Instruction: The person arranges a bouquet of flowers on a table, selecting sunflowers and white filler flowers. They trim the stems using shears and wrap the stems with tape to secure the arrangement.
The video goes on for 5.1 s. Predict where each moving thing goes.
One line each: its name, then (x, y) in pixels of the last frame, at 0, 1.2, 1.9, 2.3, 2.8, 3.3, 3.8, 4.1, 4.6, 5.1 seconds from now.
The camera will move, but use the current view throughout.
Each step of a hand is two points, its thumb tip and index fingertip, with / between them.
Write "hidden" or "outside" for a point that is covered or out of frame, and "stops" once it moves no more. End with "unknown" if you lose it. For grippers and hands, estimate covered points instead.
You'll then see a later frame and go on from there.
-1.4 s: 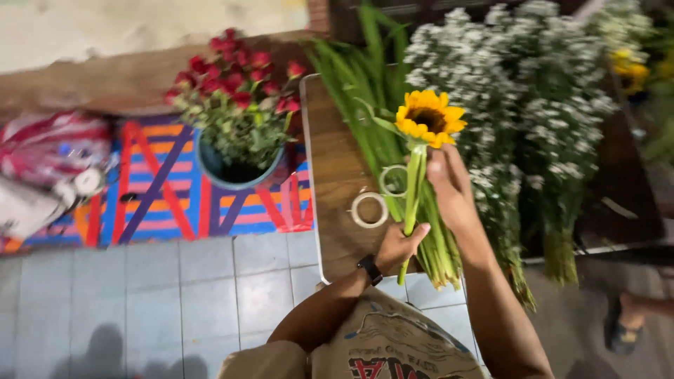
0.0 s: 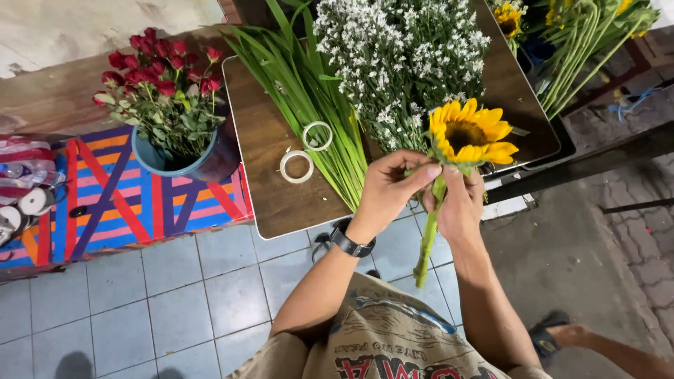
sunflower with long stem: (448, 174) (418, 188) (431, 158) (398, 122) (242, 129) (280, 134) (304, 147) stops
small bunch of long green leaves: hidden hidden hidden hidden hidden (371, 135) (443, 86) (430, 97) (453, 110) (453, 134)
left hand: (436, 176)/(435, 165) (400, 187)/(399, 191) (395, 198)/(407, 191) (385, 228)/(369, 182) (277, 178)/(272, 174) (319, 159)/(307, 163) (333, 175)/(316, 185) (329, 163)/(321, 177) (360, 190)/(380, 195) (404, 221)/(396, 205)
right hand: (450, 168)/(437, 176) (412, 187)/(403, 197) (433, 150)/(411, 162) (390, 113)/(385, 120) (344, 181)/(359, 175) (393, 172)/(397, 168) (406, 163)/(406, 156) (390, 153)/(387, 150) (425, 156)/(417, 155) (402, 197)/(393, 197)

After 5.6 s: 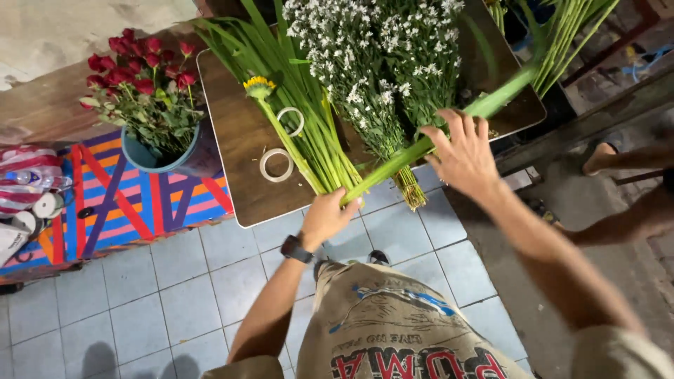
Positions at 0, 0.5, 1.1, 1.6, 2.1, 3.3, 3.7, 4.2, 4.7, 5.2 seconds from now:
small bunch of long green leaves: (432, 142) (417, 144) (397, 106) (393, 124) (423, 140) (363, 150) (365, 156) (362, 152) (365, 153) (304, 164)
left hand: (357, 205)/(344, 209) (326, 174)/(306, 167) (388, 153)/(390, 172) (405, 151)/(398, 168) (406, 201)/(390, 200) (378, 169)/(371, 172) (384, 170)/(379, 166) (386, 174)/(358, 165) (384, 171)/(374, 186) (324, 177)/(323, 171)
right hand: (431, 153)/(425, 125) (457, 141)/(448, 121) (418, 146)/(417, 133) (393, 183)/(389, 176) (449, 136)/(451, 140) (413, 158)/(409, 151) (383, 184)/(380, 183) (403, 194)/(413, 183) (412, 156)/(407, 147) (323, 185)/(323, 175)

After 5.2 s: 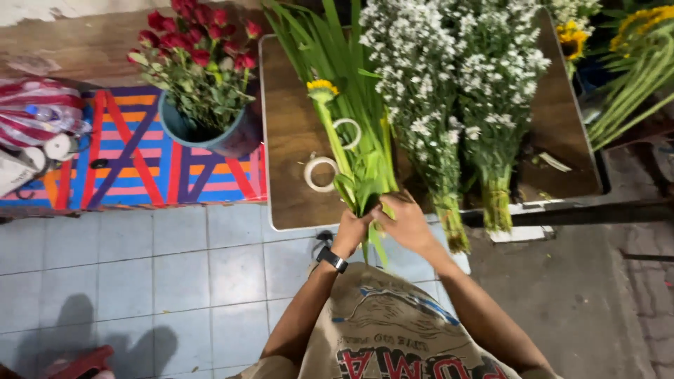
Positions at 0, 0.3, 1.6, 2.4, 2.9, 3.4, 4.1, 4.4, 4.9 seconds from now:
small bunch of long green leaves: (363, 187) (310, 167) (297, 154) (322, 155) (305, 197) (326, 200) (334, 179) (321, 178) (307, 177)
black pruning shears with a pale handle: (544, 160) (544, 160) (544, 160) (544, 160) (557, 165) (547, 187) (506, 257) (508, 240) (484, 231)
left hand: (382, 207)/(381, 200) (333, 181)/(330, 184) (307, 173)/(301, 190) (339, 171)/(336, 190) (332, 219)/(332, 214) (350, 210)/(351, 225) (355, 190)/(354, 206) (341, 188)/(334, 207) (329, 186)/(325, 204)
right hand: (378, 214)/(380, 204) (395, 188)/(398, 184) (406, 184)/(415, 184) (391, 179)/(400, 178) (530, 165)/(561, 149) (542, 187)/(553, 169) (488, 250)/(492, 250) (493, 240)/(488, 228) (482, 230)/(487, 226)

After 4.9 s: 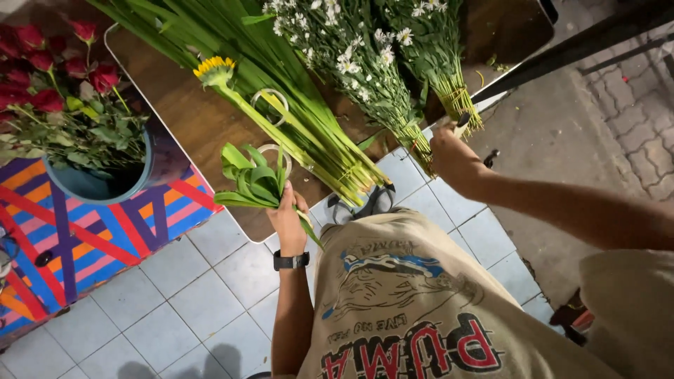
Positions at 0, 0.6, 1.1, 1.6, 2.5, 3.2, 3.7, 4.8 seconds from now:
small bunch of long green leaves: (259, 183) (272, 161) (392, 91) (406, 78) (417, 69) (417, 66) stops
black pruning shears with a pale handle: (461, 145) (488, 169) (482, 189) (480, 155) (488, 154) (488, 156) (485, 150) (520, 169)
left hand: (287, 180)/(293, 202) (303, 163)/(309, 186) (413, 109)/(409, 124) (423, 96)/(417, 107) (421, 102)/(426, 100) stops
right hand: (460, 150)/(463, 144) (476, 177)/(473, 166) (453, 183)/(460, 187) (451, 156)/(462, 163) (468, 156)/(472, 141) (473, 164)/(470, 146) (472, 156)/(469, 144) (501, 172)/(498, 159)

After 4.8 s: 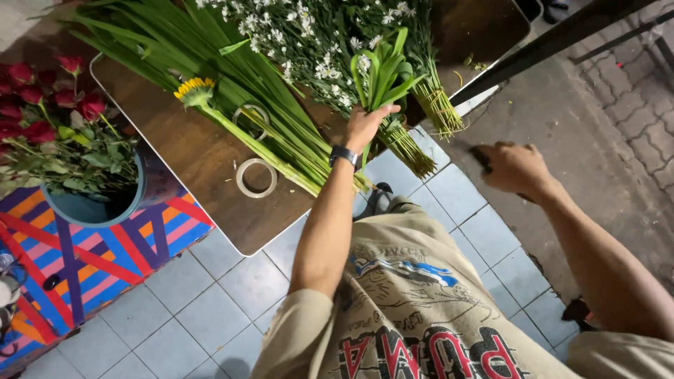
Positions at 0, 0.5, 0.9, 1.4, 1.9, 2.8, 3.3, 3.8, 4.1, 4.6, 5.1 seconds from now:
small bunch of long green leaves: (381, 79) (380, 130) (345, 189) (310, 192) (254, 194) (338, 201) (271, 218) (287, 214) (359, 238) (330, 211) (308, 234)
black pruning shears with a pale handle: (500, 168) (498, 86) (474, 8) (468, 11) stops
left hand: (391, 110)/(396, 111) (398, 145)/(404, 162) (366, 186)/(376, 191) (340, 187)/(342, 182) (289, 194)/(290, 190) (342, 225)/(340, 215) (313, 219)/(296, 211) (327, 210)/(320, 208) (365, 273)/(348, 252) (358, 228)/(355, 233) (357, 260)/(335, 254)
right hand: (481, 174)/(478, 160) (487, 85)/(497, 76) (446, 10)/outside (409, 117)/(400, 113) (339, 147)/(339, 147) (351, 205)/(353, 199) (412, 205)/(402, 191) (367, 260)/(352, 246) (427, 213)/(425, 213) (356, 222)/(359, 220) (338, 238)/(342, 238)

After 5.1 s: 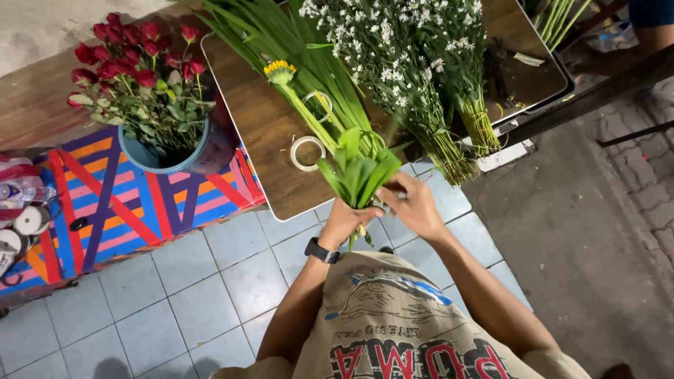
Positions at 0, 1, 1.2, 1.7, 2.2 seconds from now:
small bunch of long green leaves: (357, 177) (296, 174) (272, 158) (301, 163) (367, 135)
left hand: (397, 204)/(378, 196) (324, 203)/(310, 167) (300, 180)/(289, 169) (320, 194)/(312, 203) (383, 159)/(371, 174)
right hand: (381, 190)/(383, 193) (349, 187)/(337, 177) (326, 193)/(321, 176) (335, 168)/(337, 162) (377, 149)/(383, 148)

